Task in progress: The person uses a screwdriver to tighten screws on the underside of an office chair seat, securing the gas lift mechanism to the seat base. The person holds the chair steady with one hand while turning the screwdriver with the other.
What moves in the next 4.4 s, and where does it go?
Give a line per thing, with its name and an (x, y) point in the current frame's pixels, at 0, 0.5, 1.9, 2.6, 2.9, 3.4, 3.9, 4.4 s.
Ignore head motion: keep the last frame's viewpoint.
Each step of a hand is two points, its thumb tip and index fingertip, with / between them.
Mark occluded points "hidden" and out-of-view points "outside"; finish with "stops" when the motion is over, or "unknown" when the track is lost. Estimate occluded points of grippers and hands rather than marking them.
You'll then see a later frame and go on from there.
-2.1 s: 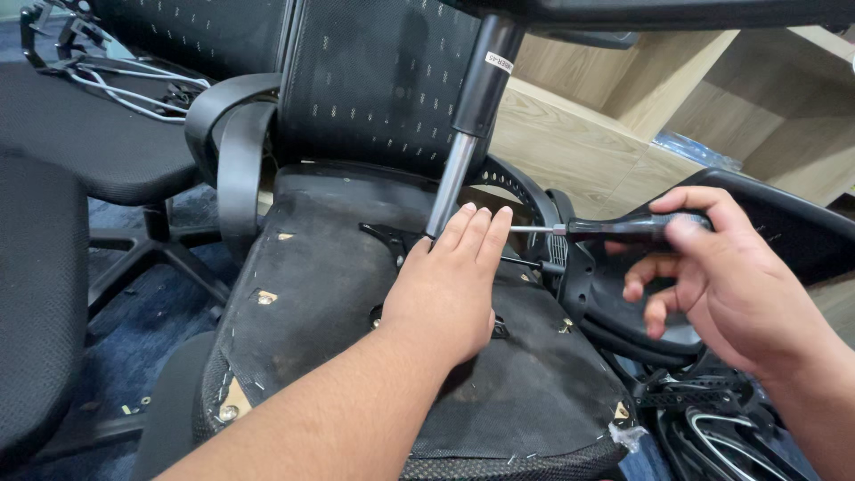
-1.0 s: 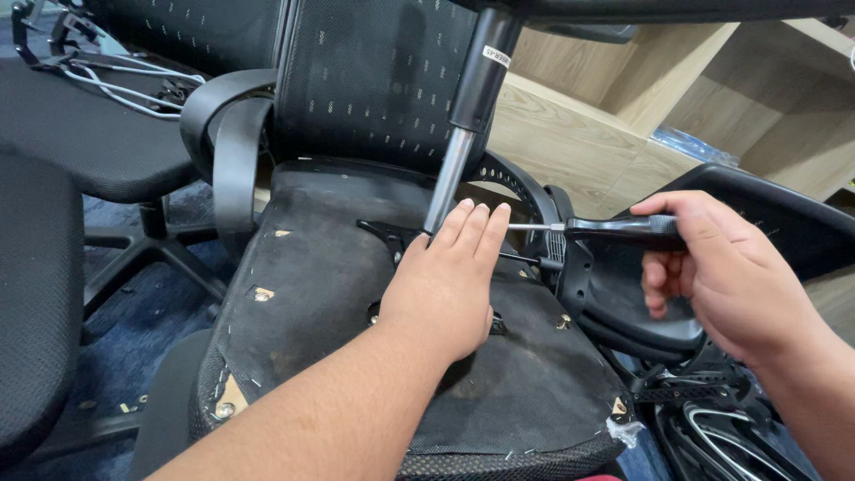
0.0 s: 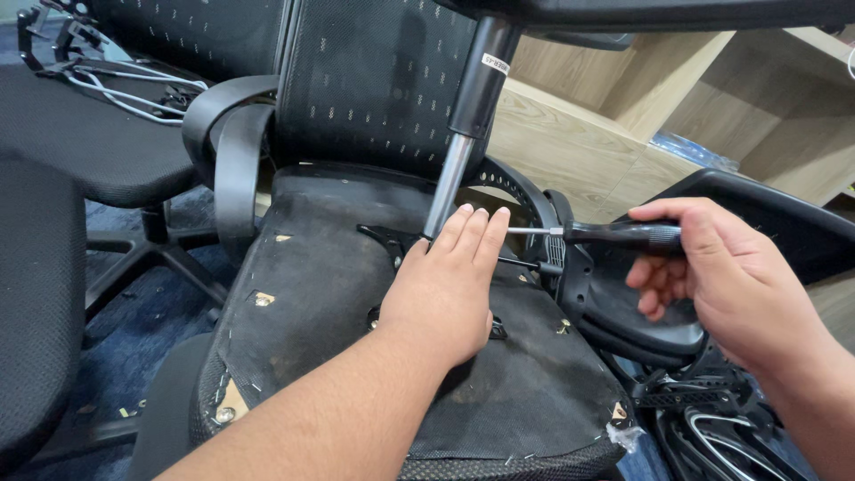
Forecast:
right hand: (691, 219)/(638, 218) (705, 220)/(646, 218) (689, 220)/(658, 210) (676, 228)/(652, 207) (687, 222)/(644, 220) (677, 246)/(663, 207) (673, 249)/(662, 211) (668, 242)/(655, 215)

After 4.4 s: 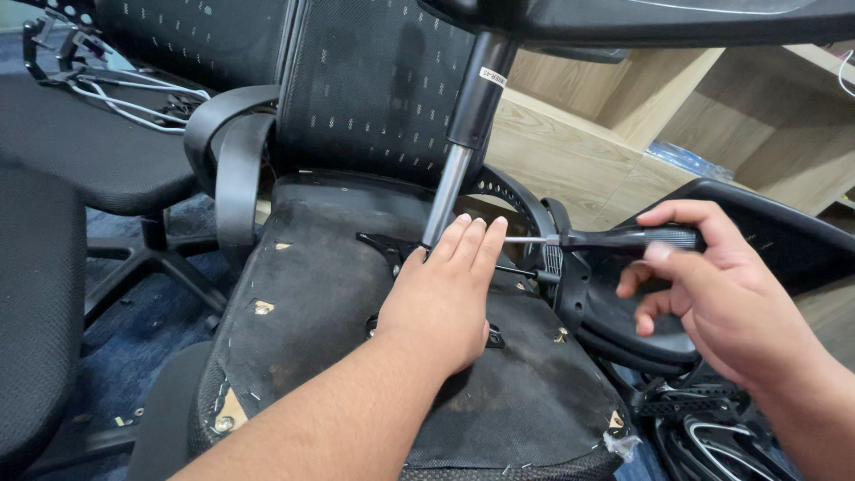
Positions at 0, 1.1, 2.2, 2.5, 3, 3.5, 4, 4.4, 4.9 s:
right hand: (662, 252)/(650, 225) (671, 235)/(640, 229) (672, 260)/(667, 216) (671, 238)/(642, 227) (675, 242)/(650, 220) (667, 248)/(644, 231) (671, 248)/(656, 223) (666, 244)/(637, 238) (665, 245)/(639, 229)

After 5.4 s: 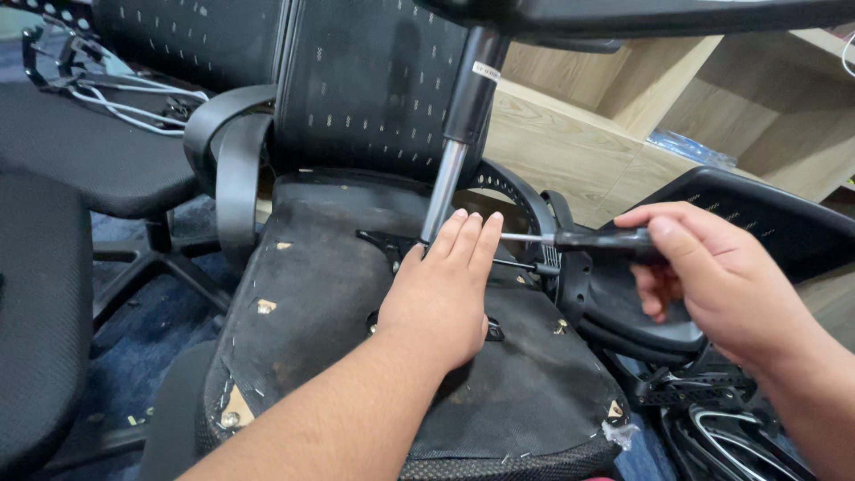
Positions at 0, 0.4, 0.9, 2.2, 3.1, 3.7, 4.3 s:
right hand: (655, 228)/(627, 230) (668, 220)/(623, 226) (677, 223)/(640, 217) (655, 249)/(644, 213) (660, 248)/(652, 212) (678, 215)/(637, 219) (659, 224)/(630, 218)

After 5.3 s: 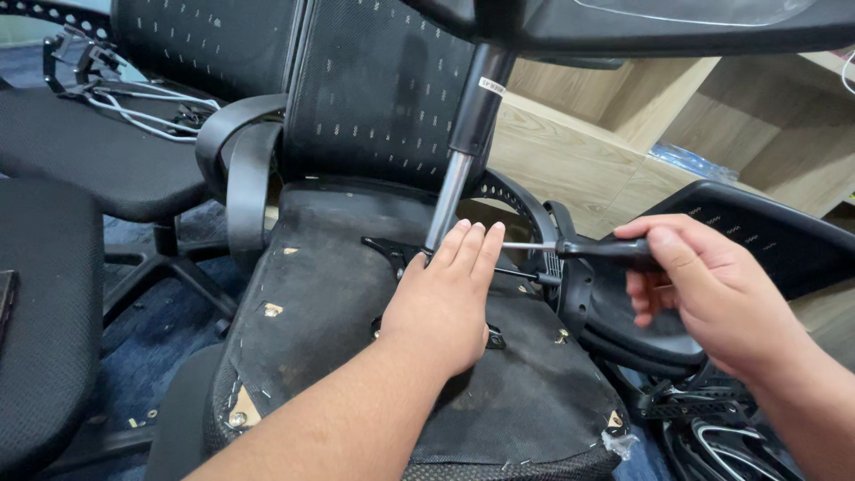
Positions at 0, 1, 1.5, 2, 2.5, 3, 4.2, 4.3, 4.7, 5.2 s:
right hand: (658, 240)/(623, 236) (656, 258)/(635, 243) (651, 266)/(646, 231) (658, 256)/(641, 234) (652, 260)/(638, 239) (655, 250)/(628, 248) (655, 265)/(632, 248) (656, 244)/(620, 242) (663, 243)/(621, 245) (665, 242)/(622, 246)

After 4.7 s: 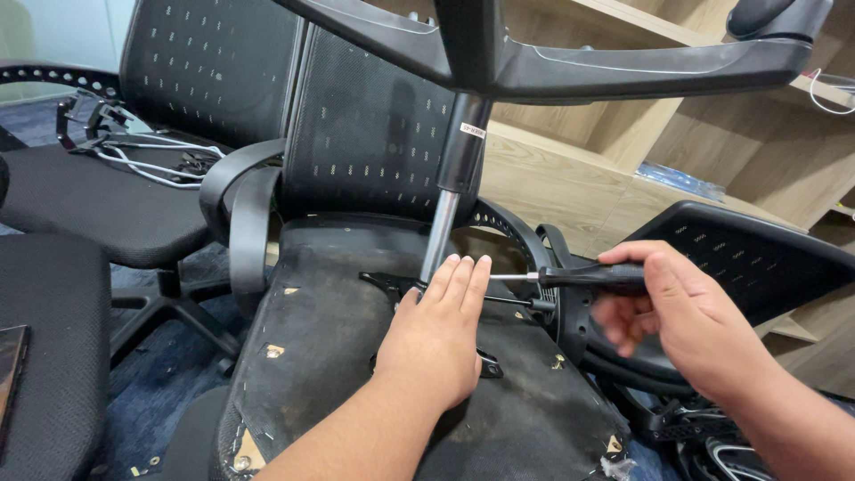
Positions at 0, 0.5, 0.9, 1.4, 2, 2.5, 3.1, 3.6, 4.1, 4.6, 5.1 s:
right hand: (648, 262)/(608, 265) (649, 261)/(609, 266) (645, 270)/(611, 268) (641, 265)/(608, 268) (625, 278)/(605, 260) (639, 288)/(621, 265) (624, 304)/(606, 264) (640, 278)/(616, 252) (635, 295)/(611, 269) (644, 266)/(607, 271) (635, 272)/(611, 267)

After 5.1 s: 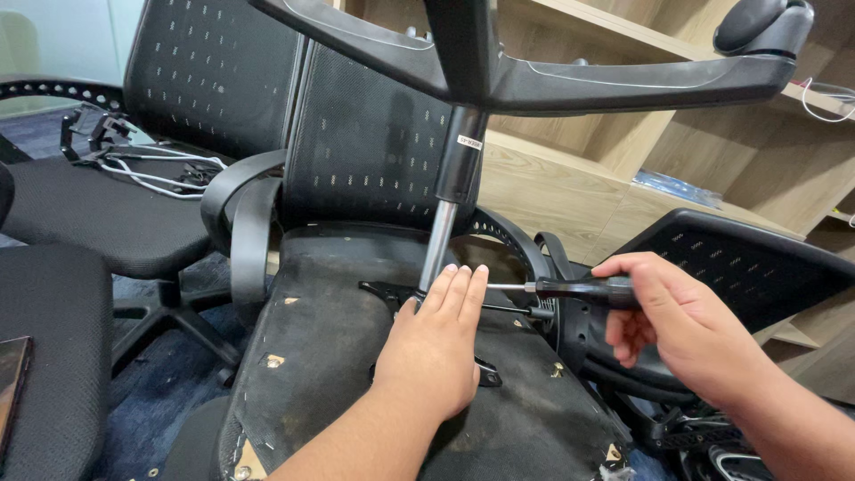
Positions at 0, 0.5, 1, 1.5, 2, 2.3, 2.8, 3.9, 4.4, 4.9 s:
right hand: (633, 276)/(609, 271) (633, 275)/(607, 273) (633, 285)/(618, 267) (635, 291)/(621, 267) (635, 289)/(617, 263) (648, 272)/(605, 271) (628, 275)/(604, 271) (626, 302)/(621, 270) (628, 293)/(611, 269) (636, 272)/(607, 272)

